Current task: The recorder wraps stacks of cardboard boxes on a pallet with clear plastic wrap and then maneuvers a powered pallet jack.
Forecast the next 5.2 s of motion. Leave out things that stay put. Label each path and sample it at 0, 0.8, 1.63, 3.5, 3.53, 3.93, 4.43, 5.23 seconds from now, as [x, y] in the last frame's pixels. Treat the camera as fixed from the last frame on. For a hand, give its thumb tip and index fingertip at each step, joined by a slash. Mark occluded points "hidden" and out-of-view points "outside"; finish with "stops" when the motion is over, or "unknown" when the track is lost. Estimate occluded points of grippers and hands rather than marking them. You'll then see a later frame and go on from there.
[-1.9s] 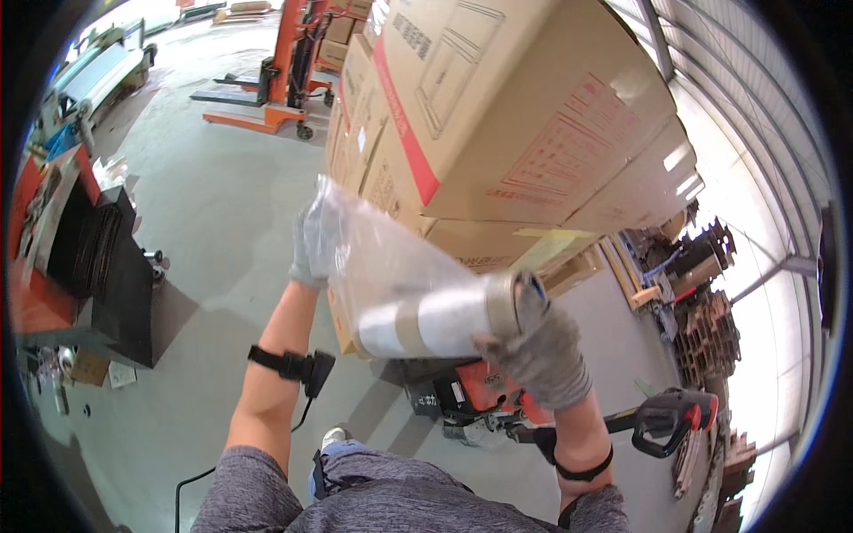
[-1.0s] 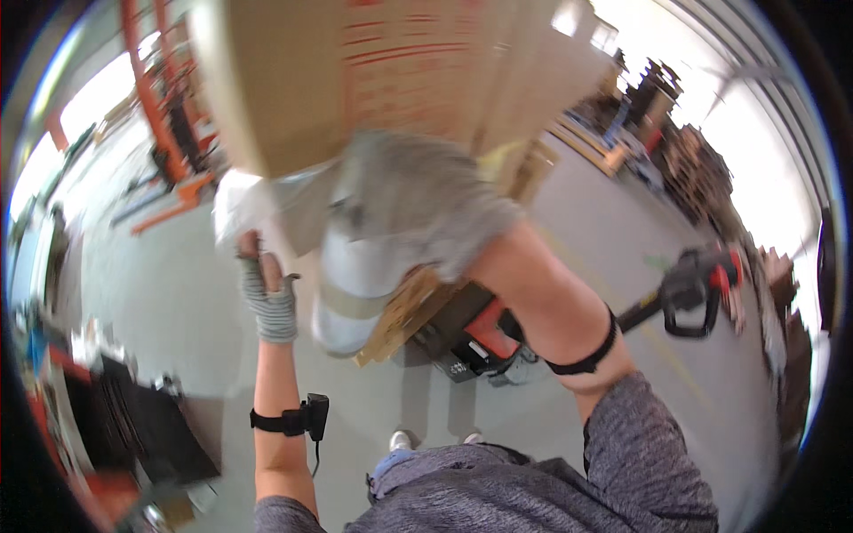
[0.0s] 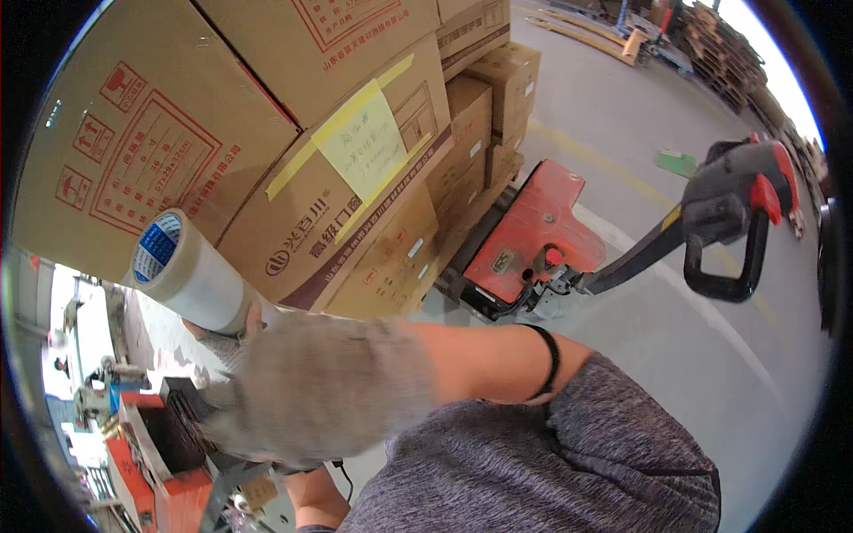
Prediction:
roll of clear plastic wrap: [213, 290] [214, 298] [216, 316] [220, 294] stops
left hand: [255, 303]/[199, 307] [228, 296]/[183, 314] [223, 317]/[187, 334] [245, 290]/[190, 309] stops
right hand: [283, 407]/[262, 389] [535, 56]/[530, 60] [427, 62]/[417, 54] [420, 71]/[426, 65] [421, 73]/[426, 68] [415, 82]/[420, 69] [412, 78]/[419, 73] [420, 68]/[431, 59]

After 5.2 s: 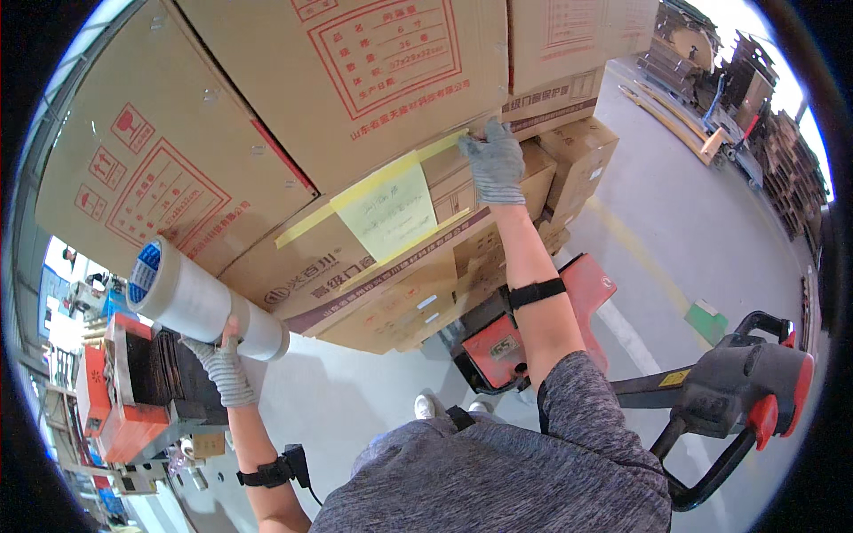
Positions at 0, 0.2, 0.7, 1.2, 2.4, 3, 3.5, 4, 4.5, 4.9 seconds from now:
yellow paper note with tape strips: [388, 209] [388, 209] [388, 209] [388, 209] [388, 209] [388, 209] [368, 235] [375, 253] [416, 278] [426, 292]
left hand: [231, 319]/[183, 317] [231, 325]/[183, 319] [231, 321]/[181, 320] [230, 325]/[182, 324] [232, 320]/[189, 313] [241, 326]/[186, 321] [250, 326]/[190, 316] [249, 326]/[194, 314] [242, 326]/[189, 315] [239, 323]/[189, 312]
right hand: [466, 138]/[480, 131] [465, 144]/[479, 138] [462, 137]/[475, 132] [463, 146]/[474, 139] [509, 194]/[511, 189] [403, 300]/[403, 296] [380, 220]/[378, 198] [401, 261]/[397, 247] [454, 314]/[448, 307] [463, 345]/[454, 332]

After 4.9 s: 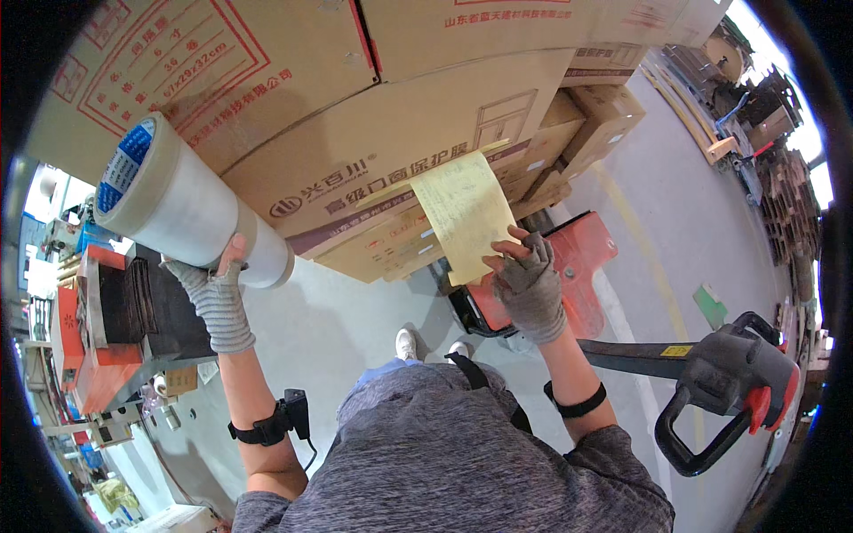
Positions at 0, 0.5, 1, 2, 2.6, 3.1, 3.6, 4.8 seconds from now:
roll of clear plastic wrap: [203, 213] [203, 211] [200, 212] [201, 210] [202, 218] [203, 225] [197, 234] [179, 231]
yellow paper note with tape strips: [467, 216] [457, 178] [451, 186] [449, 187] [456, 189] [481, 206] [550, 256] [581, 300]
left hand: [236, 238]/[172, 227] [249, 246]/[174, 234] [248, 251]/[169, 237] [244, 256]/[166, 228] [243, 259]/[169, 228] [226, 250]/[172, 224] [211, 248]/[163, 226] [183, 243]/[169, 229]
right hand: [499, 280]/[495, 265] [397, 208]/[394, 188] [387, 204]/[396, 194] [403, 188]/[400, 191] [400, 234]/[403, 226] [495, 284]/[492, 275] [533, 310]/[532, 298] [544, 328]/[555, 318]

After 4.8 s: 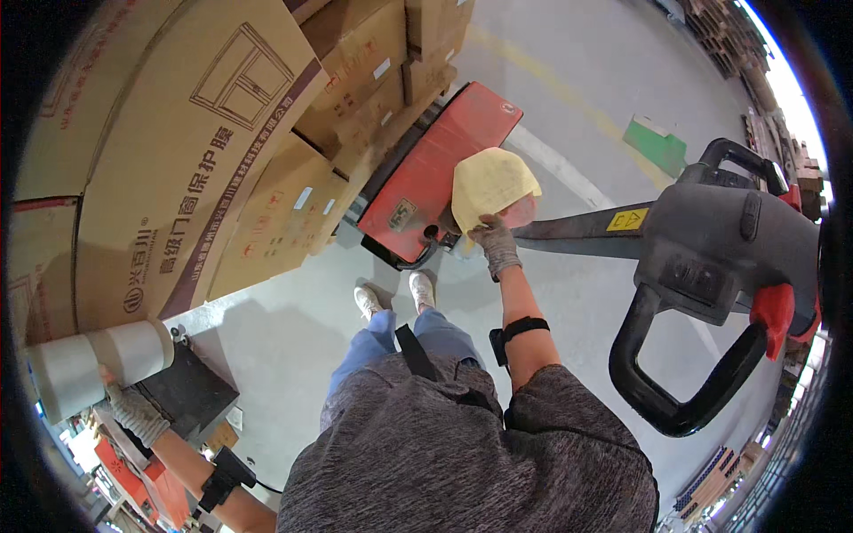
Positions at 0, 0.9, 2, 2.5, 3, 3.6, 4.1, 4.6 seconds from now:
roll of clear plastic wrap: [101, 364] [95, 352] [89, 385] [91, 380] [120, 316] [148, 293] [266, 305] [473, 500]
left hand: [106, 372]/[98, 365] [112, 356]/[85, 370] [126, 352]/[131, 338] unknown
right hand: [467, 235]/[476, 218] [469, 272]/[480, 263] [78, 365]/[44, 346] [83, 362]/[47, 343] [83, 357]/[47, 341] [60, 295]/[49, 234] [130, 184]/[142, 85] [520, 229]/[464, 62]

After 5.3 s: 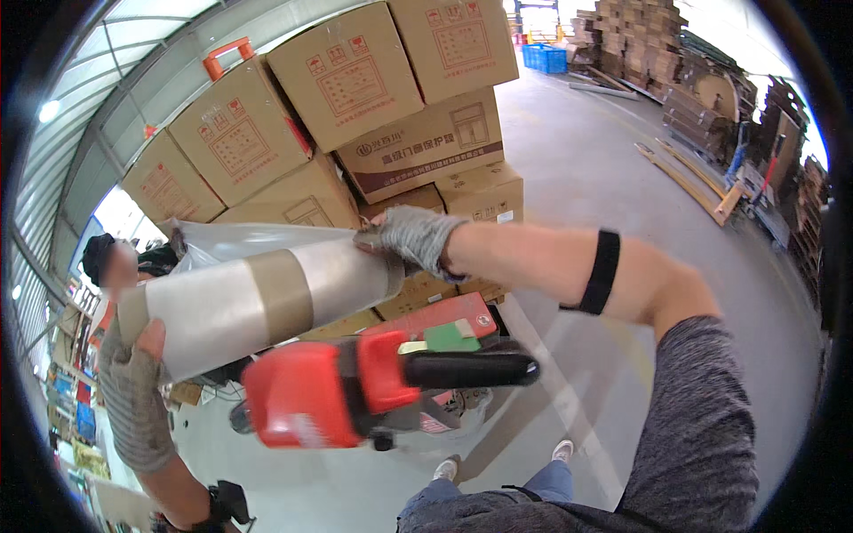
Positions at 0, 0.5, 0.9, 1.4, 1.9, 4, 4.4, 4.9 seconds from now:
roll of clear plastic wrap: [271, 296] [359, 294] [462, 226] [532, 151] [517, 131] [428, 59] [406, 63] [395, 76]
left hand: [150, 322]/[148, 293] [335, 211]/[304, 224] [492, 157]/[458, 163] [548, 100]/[535, 102] [524, 91]/[511, 93] [419, 41]/[416, 41] [394, 46]/[395, 46] unknown
right hand: [349, 247]/[362, 252] [403, 287]/[396, 297] [461, 243]/[450, 259] [518, 177]/[512, 193] [499, 155]/[499, 171] [424, 83]/[429, 90] [403, 86]/[409, 93] [379, 92]/[387, 95]

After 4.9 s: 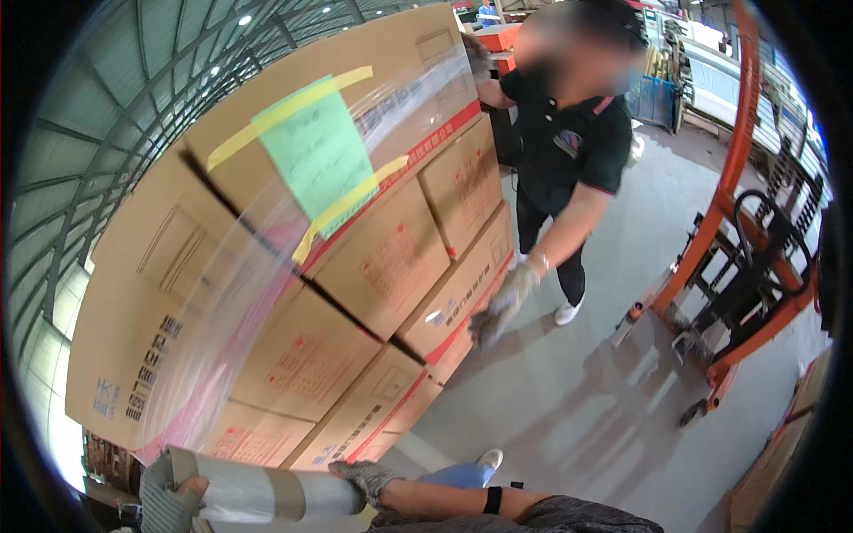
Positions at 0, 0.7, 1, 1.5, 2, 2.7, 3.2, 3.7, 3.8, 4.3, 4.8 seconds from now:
roll of clear plastic wrap: [267, 493] [477, 361] [449, 269] [481, 311] [517, 203] [523, 176] [519, 129] [498, 119] [491, 123] [440, 112] [403, 104]
right hand: [331, 460]/[331, 473] [482, 336]/[475, 353] [537, 209]/[483, 173] [469, 301]/[470, 313] [515, 233]/[516, 248] [513, 211]/[512, 219] [505, 162]/[508, 174] [492, 162]/[499, 171] [489, 165]/[496, 177] [439, 143]/[455, 157] [407, 135]/[420, 144]

